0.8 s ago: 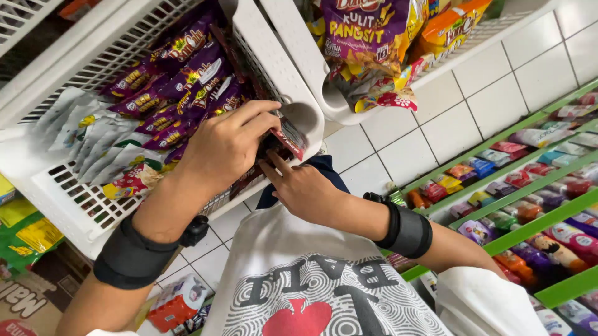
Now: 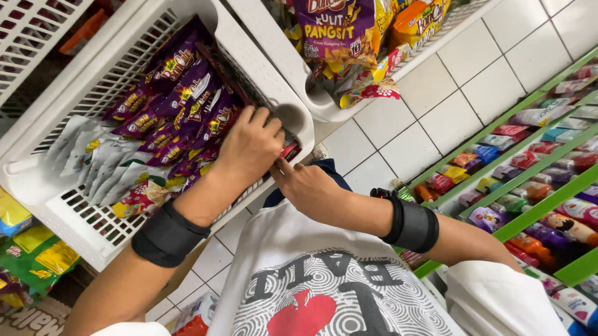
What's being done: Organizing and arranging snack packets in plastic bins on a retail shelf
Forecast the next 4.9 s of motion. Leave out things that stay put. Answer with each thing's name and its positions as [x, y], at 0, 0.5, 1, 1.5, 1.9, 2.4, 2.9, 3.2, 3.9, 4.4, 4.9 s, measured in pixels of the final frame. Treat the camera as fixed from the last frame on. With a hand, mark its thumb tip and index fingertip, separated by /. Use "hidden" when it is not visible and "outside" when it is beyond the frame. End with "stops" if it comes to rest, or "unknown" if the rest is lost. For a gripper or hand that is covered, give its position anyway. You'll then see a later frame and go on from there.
small dark red snack packet: [288, 149] [289, 154] [283, 155] [274, 150] [265, 145] stops
small dark red snack packet: hidden hidden hidden [255, 170] [253, 179] [241, 182] [255, 167] [268, 164] stops
left hand: [275, 141]/[273, 137] [281, 147]/[277, 148] [276, 143]/[273, 147] [246, 179]/[232, 173] [238, 198]/[237, 192] [218, 203]/[220, 193] [229, 188]/[226, 171] [252, 183]/[251, 165] [255, 168]/[255, 167] [258, 166]/[258, 167] [255, 160]/[257, 161]
right hand: [300, 191]/[278, 164] [283, 185]/[277, 176] [283, 181]/[276, 171] [265, 167]/[278, 160] [259, 176]/[255, 157] [276, 166]/[263, 161] [270, 189]/[270, 175] [274, 189]/[281, 181] [292, 173]/[279, 164] [289, 177]/[273, 170] [282, 170]/[275, 158]

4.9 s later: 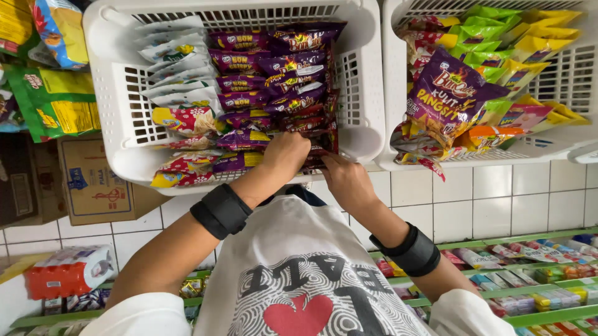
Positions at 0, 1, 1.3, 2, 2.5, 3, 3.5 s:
small dark red snack packet: [314, 162] [315, 174] [314, 174] [287, 169] [280, 147] [281, 145] [287, 145]
left hand: [300, 152]/[301, 154] [301, 183]/[294, 179] [291, 182]/[293, 181] [267, 188]/[262, 188] [285, 167]/[277, 171] [287, 165]/[277, 157] [292, 173]/[282, 154]
right hand: [324, 172]/[325, 159] [334, 180]/[335, 171] [332, 178]/[332, 175] [321, 193]/[335, 169] [331, 181]/[330, 173] [337, 177]/[328, 168] [331, 171]/[330, 165]

